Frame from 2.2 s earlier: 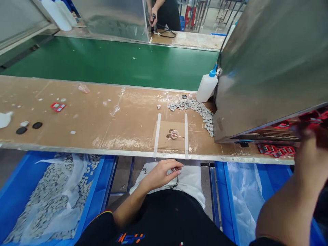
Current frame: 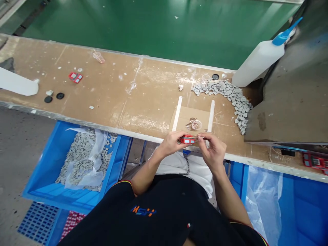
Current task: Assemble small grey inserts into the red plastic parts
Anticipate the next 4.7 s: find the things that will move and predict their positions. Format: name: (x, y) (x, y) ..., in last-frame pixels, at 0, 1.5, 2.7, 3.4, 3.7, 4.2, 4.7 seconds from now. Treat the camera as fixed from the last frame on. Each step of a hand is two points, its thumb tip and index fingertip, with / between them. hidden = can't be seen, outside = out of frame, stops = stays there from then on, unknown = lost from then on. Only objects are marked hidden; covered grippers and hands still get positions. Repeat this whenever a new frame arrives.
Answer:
red plastic toy car body: (189, 139) (194, 144) (193, 149) (203, 165) (210, 166) (210, 173) (216, 177)
thin wooden glue stick: (198, 137) (203, 129) stops
small grey insert: hidden (218, 122) (199, 150) (211, 172) (217, 185) (215, 185) hidden
left hand: (192, 143)/(192, 137) (195, 148)/(201, 135) (195, 152)/(196, 149) (202, 181)/(199, 183) (212, 192)/(218, 175) (217, 191)/(228, 188) (233, 197)/(236, 189)
right hand: (197, 137)/(196, 137) (217, 122)/(211, 123) (199, 152)/(198, 150) (203, 187)/(203, 175) (218, 191)/(220, 177) (220, 189)/(221, 196) (234, 194)/(229, 199)

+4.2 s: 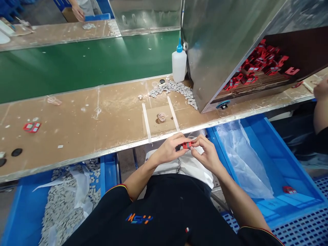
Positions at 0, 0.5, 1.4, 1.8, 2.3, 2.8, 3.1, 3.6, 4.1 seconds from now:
red plastic toy car body: (187, 146) (189, 148) (235, 115) (255, 101) stops
red plastic toy car body: hidden hidden hidden hidden (174, 137) (159, 130) stops
left hand: (188, 148)/(193, 142) (199, 146)/(201, 141) (187, 141)/(188, 139) (179, 143)/(181, 140) (177, 140)/(179, 134) (162, 132)/(160, 128) (163, 130)/(163, 126) (162, 130)/(161, 125) (161, 131)/(162, 125)
right hand: (190, 146)/(192, 150) (199, 144)/(199, 150) unknown

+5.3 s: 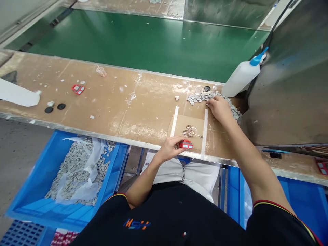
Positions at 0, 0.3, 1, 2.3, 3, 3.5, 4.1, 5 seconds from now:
red plastic toy car body: (187, 144) (186, 145) (186, 148) (195, 155) (196, 156) (195, 161) (195, 160) (322, 163)
small grey insert: hidden (214, 110) (190, 146) hidden (194, 156) (194, 162) (193, 160) hidden
left hand: (184, 146)/(188, 142) (186, 147)/(189, 141) (183, 150)/(190, 144) (194, 159)/(195, 159) (198, 164)/(199, 153) (198, 169)/(200, 160) (196, 170)/(200, 158) (198, 159)/(197, 153)
right hand: (206, 102)/(205, 106) (215, 113)/(211, 113) (192, 146)/(187, 145) (197, 159)/(195, 152) (201, 161)/(199, 157) (200, 166)/(199, 168) (201, 168)/(199, 168) outside

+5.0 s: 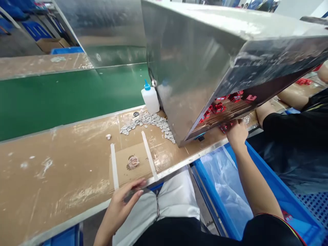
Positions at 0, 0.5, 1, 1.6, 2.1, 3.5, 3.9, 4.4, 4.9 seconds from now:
red plastic toy car body: (226, 127) hidden hidden (218, 133) stops
red plastic toy car body: hidden hidden hidden (135, 187) (132, 179) (134, 178) (134, 178) (133, 179) (131, 180)
thin wooden glue stick: (139, 161) (139, 161) (139, 161) (139, 161) (138, 160) (139, 171) (142, 160) stops
left hand: (142, 189)/(144, 181) (133, 195)/(138, 188) (145, 201)/(150, 193) (137, 196)/(137, 178) (134, 182)/(136, 173) (137, 180)/(137, 174) (136, 181)/(137, 173) (135, 181)/(136, 175) (134, 184)/(135, 179)

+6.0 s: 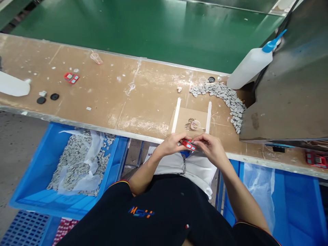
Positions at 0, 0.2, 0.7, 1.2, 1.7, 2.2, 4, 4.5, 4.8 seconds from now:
red plastic toy car body: (189, 144) (189, 145) (187, 146) (194, 145) (193, 145) (192, 147) (303, 158) stops
red plastic toy car body: hidden hidden hidden hidden hidden hidden hidden (201, 150) (189, 140)
small grey insert: (193, 141) (192, 142) (195, 145) (198, 148) (196, 149) (195, 148) hidden hidden hidden
left hand: (191, 148)/(190, 142) (191, 148)/(190, 143) (190, 149)/(189, 145) (191, 149)/(193, 149) (197, 152)/(198, 146) (197, 155)/(199, 147) (195, 147)/(197, 146) (206, 155)/(210, 144) (195, 146)/(194, 138)
right hand: (194, 140)/(193, 144) (193, 141)/(192, 144) (192, 148)/(189, 148) (193, 152)/(194, 144) (199, 152)/(199, 147) (199, 152)/(199, 154) unknown

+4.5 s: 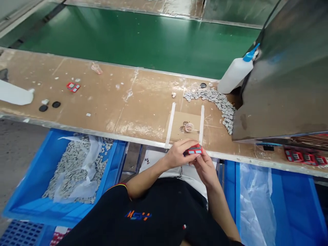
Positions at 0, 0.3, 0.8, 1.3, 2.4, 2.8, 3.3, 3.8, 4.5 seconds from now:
red plastic toy car body: (194, 150) (183, 141) (182, 139) (182, 139) (181, 139) (180, 140) (181, 142) (181, 146) (187, 146)
thin wooden glue stick: (194, 130) (194, 130) (195, 130) (189, 136) (194, 129) stops
small grey insert: hidden hidden hidden hidden hidden hidden (197, 132) (184, 142) hidden
left hand: (198, 154)/(202, 144) (188, 146)/(188, 139) (187, 143)/(187, 136) (187, 144)/(187, 136) (185, 144)/(186, 135) (184, 145)/(185, 136) (183, 147)/(186, 134) (185, 151)/(184, 144) (187, 154)/(189, 147)
right hand: (197, 153)/(191, 148) (195, 134)/(195, 129) (201, 128)/(199, 128) (192, 136)/(189, 135) (201, 107)/(198, 105) (202, 102)/(199, 105) (199, 129)/(196, 129) (185, 141)/(185, 147) (189, 151)/(188, 142)

